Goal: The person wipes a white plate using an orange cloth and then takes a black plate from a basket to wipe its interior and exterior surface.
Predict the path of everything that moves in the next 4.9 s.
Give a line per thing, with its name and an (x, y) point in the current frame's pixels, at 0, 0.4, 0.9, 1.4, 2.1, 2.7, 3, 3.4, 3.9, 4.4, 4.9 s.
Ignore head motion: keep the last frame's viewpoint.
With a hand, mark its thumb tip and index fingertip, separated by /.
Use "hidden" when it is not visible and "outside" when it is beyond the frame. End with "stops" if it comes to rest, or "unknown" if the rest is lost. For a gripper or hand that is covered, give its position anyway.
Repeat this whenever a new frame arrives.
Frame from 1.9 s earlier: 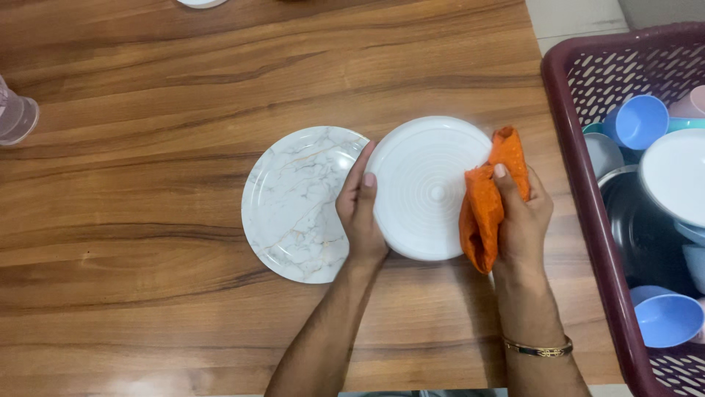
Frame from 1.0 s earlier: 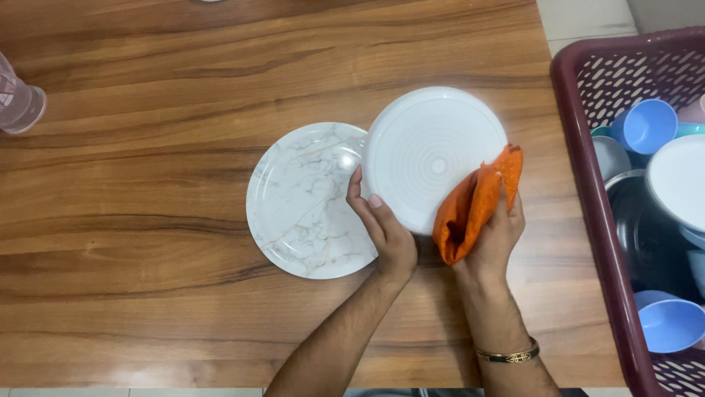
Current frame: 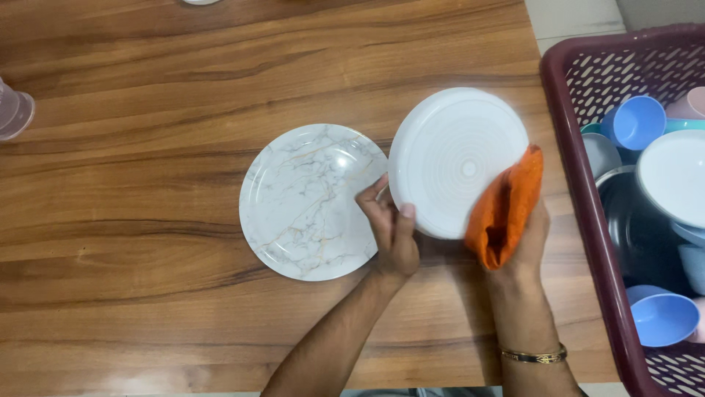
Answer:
small white plate: (459, 163) (438, 176) (439, 190) (450, 158) (441, 154) (447, 172) (462, 159) (449, 175) (416, 197) (437, 227) (429, 216)
orange cloth: (506, 207) (491, 205) (500, 209) (489, 208) (479, 207) (496, 208) (515, 207) (495, 212) (426, 269) (460, 186) (399, 242)
left hand: (407, 205)/(384, 174) (367, 181)/(372, 161) (354, 168)/(377, 148) (418, 222)/(406, 186) (394, 212)/(394, 185) (399, 201)/(400, 177) (392, 206)/(404, 168) (386, 204)/(386, 174) (369, 197)/(399, 156) (354, 193)/(437, 175) (351, 187)/(426, 185)
right hand: (529, 174)/(507, 168) (507, 176)/(505, 156) (512, 172)/(500, 166) (508, 175)/(496, 172) (498, 177)/(487, 173) (519, 177)/(506, 167) (536, 167)/(518, 170) (508, 177)/(500, 178) (427, 268)/(440, 229) (448, 187)/(481, 146) (390, 264)/(381, 231)

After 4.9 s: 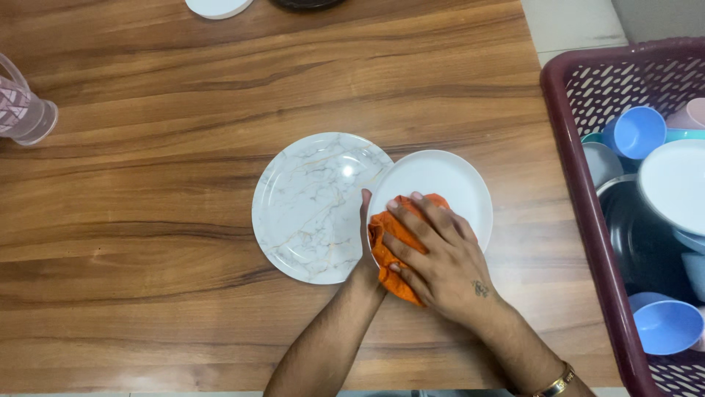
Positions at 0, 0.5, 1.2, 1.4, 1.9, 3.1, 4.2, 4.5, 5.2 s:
small white plate: (430, 218) (440, 231) (449, 244) (432, 225) (477, 242) (401, 208) (320, 244) (239, 220) (201, 210)
orange cloth: (401, 243) (456, 217) (448, 214) (383, 257) (576, 250) (443, 264) (339, 308) (365, 246) (343, 258)
left hand: (353, 191)/(426, 188) (376, 203)/(436, 195) (400, 203)/(441, 199) (381, 210)/(400, 218) (409, 223)/(411, 190) (377, 275)/(348, 248) (260, 261)/(240, 229) (174, 248)/(161, 221) (188, 235)/(163, 218)
right hand: (392, 265)/(384, 233) (449, 226)/(467, 194) (445, 208)/(453, 193) (368, 286)/(381, 233) (540, 271)/(538, 212) (463, 236)/(436, 220) (354, 303)/(329, 298) (362, 248)/(359, 227) (357, 271)/(340, 245)

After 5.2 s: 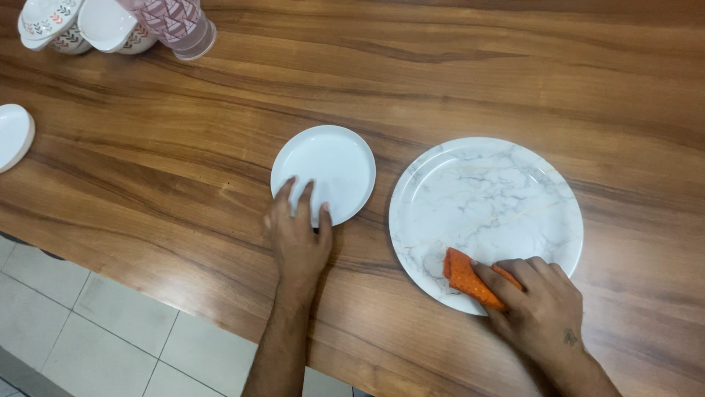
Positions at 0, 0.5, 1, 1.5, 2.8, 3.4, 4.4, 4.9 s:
small white plate: (324, 176) (334, 180) (330, 191) (321, 197) stops
orange cloth: (474, 279) (474, 279) (478, 280) (471, 278) outside outside outside outside
left hand: (316, 204)/(299, 182) (370, 224)/(358, 199) (379, 231)/(356, 210) (381, 233)/(360, 192) (698, 347)/outside outside outside outside
right hand: (484, 297)/(476, 265) (482, 296)/(475, 265) (486, 292)/(482, 265) (478, 297)/(476, 266) (689, 368)/outside outside outside outside

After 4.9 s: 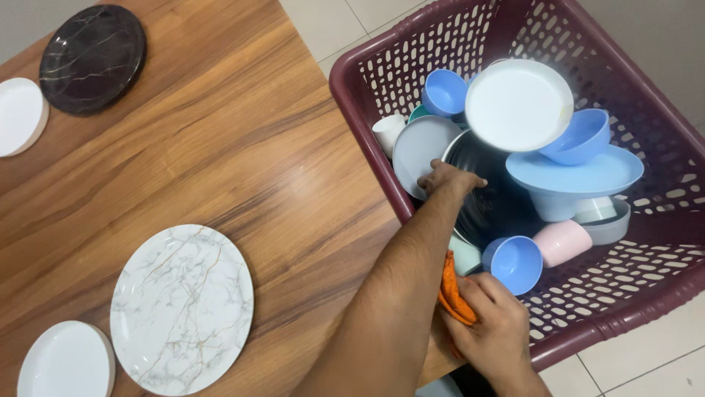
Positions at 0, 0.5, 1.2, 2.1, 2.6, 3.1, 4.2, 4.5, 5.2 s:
orange cloth: (454, 293) (453, 290) (463, 288) (468, 290) (472, 281) stops
black plate with gold veins: (498, 198) (505, 186) (514, 188) (281, 184) (290, 182) (304, 183) (288, 203) (251, 197) (203, 229)
stack of black and white plates: (483, 201) (491, 193) (507, 195) (289, 191) (295, 188) (306, 188) (321, 191) stops
left hand: (482, 183)/(434, 170) (505, 165)/(467, 166) (494, 160)/(449, 147) (249, 212)/(224, 204) (272, 213)/(221, 226) (302, 219)/(233, 224) (311, 246)/(306, 231) (256, 200)/(257, 200) (152, 302)/(180, 262)
right hand: (449, 306)/(453, 279) (449, 304)/(453, 275) (451, 295)/(455, 277) (453, 288)/(464, 274) (460, 282)/(473, 273) (458, 276)/(472, 270) (455, 276)/(468, 265) (458, 275)/(471, 259) (457, 275)/(471, 272)

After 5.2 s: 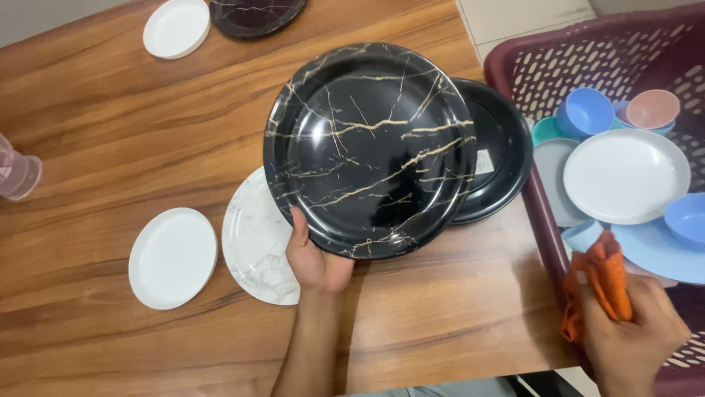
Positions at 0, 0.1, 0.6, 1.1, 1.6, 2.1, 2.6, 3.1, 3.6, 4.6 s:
orange cloth: (598, 282) (607, 275) (347, 206) (297, 167) (256, 220) (271, 212) (286, 175) (273, 193) (280, 179) (295, 162)
black plate with gold veins: (369, 151) (368, 164) (357, 159) (319, 161) (277, 163) (273, 154) (268, 159) (276, 161) (294, 169) (298, 165)
left hand: (295, 206)/(322, 181) (297, 223)/(325, 195) (277, 235)/(313, 191) (226, 229)/(276, 182) (197, 238)/(237, 197) (208, 223)/(243, 188) (193, 222)/(235, 181) (202, 221)/(246, 182) (218, 218)/(261, 184) (231, 223)/(265, 190)
right hand: (579, 275)/(596, 276) (583, 267)/(596, 258) (325, 244)/(343, 183) (275, 215)/(256, 180) (242, 250)/(220, 231) (265, 237)/(245, 213) (283, 207)/(261, 172) (268, 219)/(244, 203) (283, 198)/(262, 171) (299, 182)/(283, 148)

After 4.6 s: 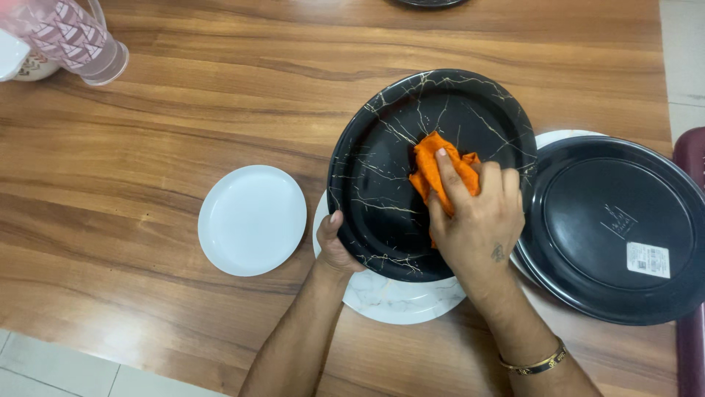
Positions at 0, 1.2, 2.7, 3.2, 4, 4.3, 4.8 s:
orange cloth: (443, 174) (410, 197) (465, 151) (374, 200) (375, 204) (447, 144) (431, 160)
black plate with gold veins: (432, 175) (453, 204) (434, 177) (419, 171) (421, 178) (442, 185) (441, 190)
left hand: (337, 212)/(378, 187) (345, 209)/(403, 194) (313, 192)/(379, 179) (294, 191)/(374, 172) (304, 193)/(370, 169) (321, 198)/(388, 175) (325, 202)/(393, 180)
right hand: (433, 196)/(439, 155) (403, 218)/(399, 171) (442, 176)/(471, 128) (355, 239)/(339, 207) (357, 243)/(344, 211) (425, 174)/(430, 137) (422, 182)/(432, 140)

